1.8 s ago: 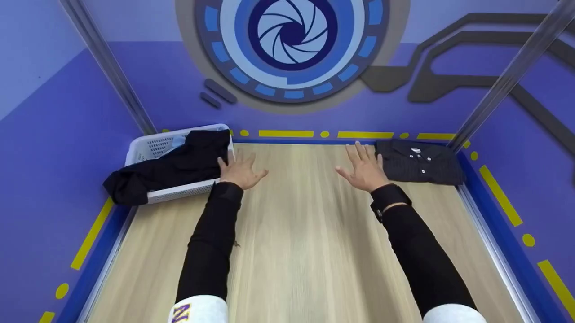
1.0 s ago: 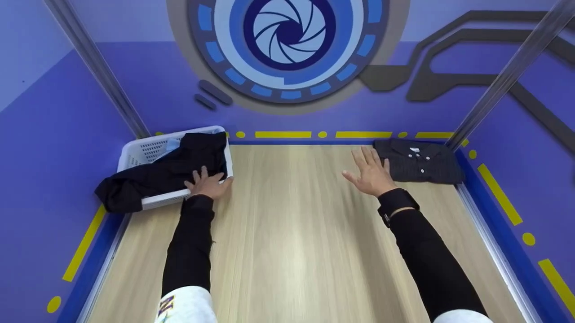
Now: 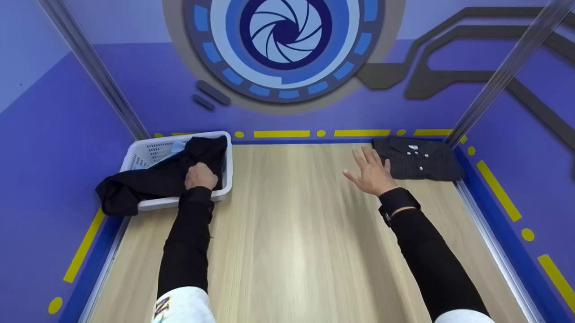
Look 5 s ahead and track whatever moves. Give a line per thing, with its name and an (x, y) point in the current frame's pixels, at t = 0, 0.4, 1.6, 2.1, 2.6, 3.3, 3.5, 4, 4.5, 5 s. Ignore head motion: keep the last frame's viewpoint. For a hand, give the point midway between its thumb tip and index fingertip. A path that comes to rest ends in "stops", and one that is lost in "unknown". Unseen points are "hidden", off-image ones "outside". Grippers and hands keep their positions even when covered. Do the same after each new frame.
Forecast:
black button-up shirt: (166, 176) (163, 174) (309, 168) (306, 200) (306, 191) (317, 201) (318, 205) (315, 205) (317, 207) (322, 200)
left hand: (214, 178) (201, 144) (292, 143) (322, 169) (277, 148) (269, 159) (261, 177) (263, 198) (288, 192) (310, 172)

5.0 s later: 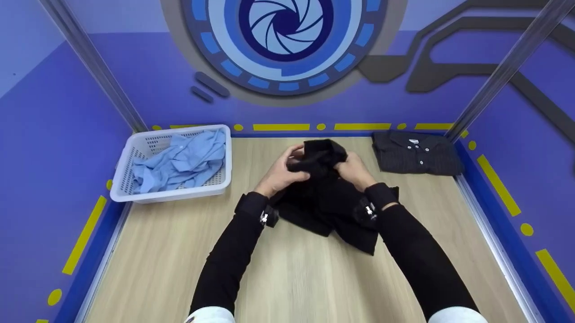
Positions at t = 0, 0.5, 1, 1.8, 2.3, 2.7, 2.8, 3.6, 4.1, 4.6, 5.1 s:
black button-up shirt: (322, 194) (330, 183) (318, 190) (323, 205) (320, 189) (325, 186) (326, 184) (313, 190) (313, 180) (312, 191) (312, 186)
left hand: (310, 165) (273, 180) (275, 160) (314, 170) (277, 182) (293, 191) (290, 186) (286, 158) (260, 148) (268, 147) (260, 159)
right hand: (336, 169) (355, 145) (366, 154) (319, 174) (326, 153) (341, 141) (346, 140) (363, 171) (379, 147) (355, 174) (371, 158)

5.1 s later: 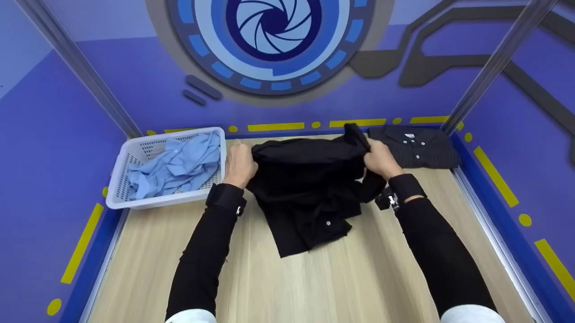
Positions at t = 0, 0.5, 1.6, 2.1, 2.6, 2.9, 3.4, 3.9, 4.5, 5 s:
black button-up shirt: (307, 185) (307, 176) (313, 157) (310, 186) (312, 190) (311, 203) (309, 190) (303, 174) (298, 177) (305, 178)
left hand: (254, 160) (253, 147) (254, 133) (260, 153) (256, 165) (263, 183) (256, 153) (258, 120) (302, 217) (289, 220)
right hand: (366, 155) (351, 158) (365, 129) (352, 157) (355, 162) (358, 176) (354, 162) (356, 129) (335, 214) (357, 208)

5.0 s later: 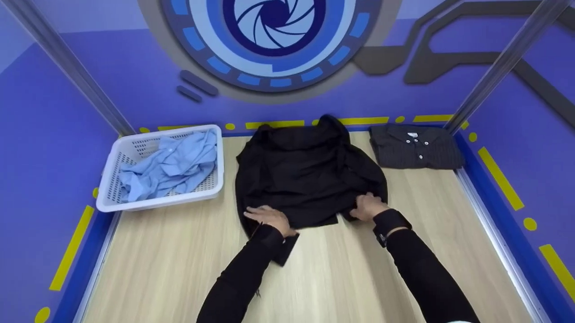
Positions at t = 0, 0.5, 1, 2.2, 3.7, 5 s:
black button-up shirt: (305, 179) (302, 178) (302, 178) (302, 187) (306, 205) (305, 203)
left hand: (289, 223) (284, 218) (298, 220) (292, 242) (289, 261) (261, 183)

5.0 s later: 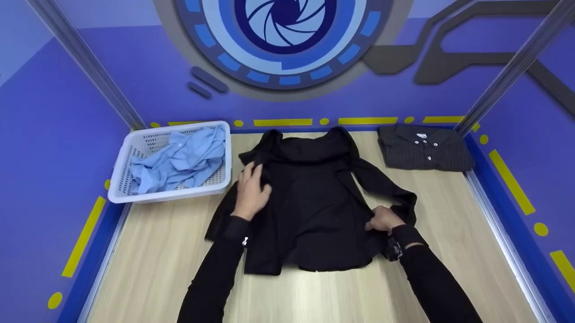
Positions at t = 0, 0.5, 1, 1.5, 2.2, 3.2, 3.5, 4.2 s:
black button-up shirt: (311, 201) (313, 201) (315, 211) (315, 213) (314, 209) (309, 207) stops
left hand: (267, 179) (294, 216) (305, 224) (307, 193) (308, 151) (248, 207) (249, 219) (291, 190)
right hand: (373, 226) (365, 208) (351, 216) (342, 217) (343, 219) (352, 215) (352, 215) (306, 214)

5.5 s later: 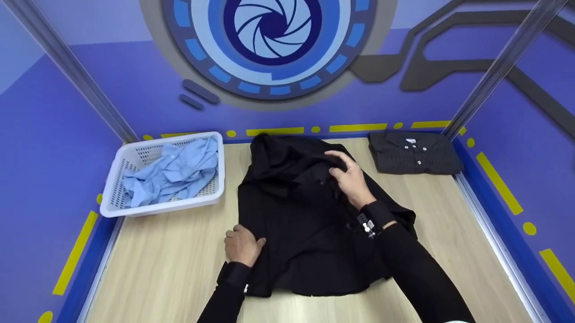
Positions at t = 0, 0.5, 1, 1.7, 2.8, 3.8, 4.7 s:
black button-up shirt: (305, 215) (308, 213) (318, 208) (317, 210) (315, 218) stops
left hand: (256, 237) (255, 236) (296, 240) (300, 262) (302, 212) (277, 229) (283, 228)
right hand: (332, 164) (354, 138) (367, 121) (361, 131) (325, 199) (315, 254) (320, 243)

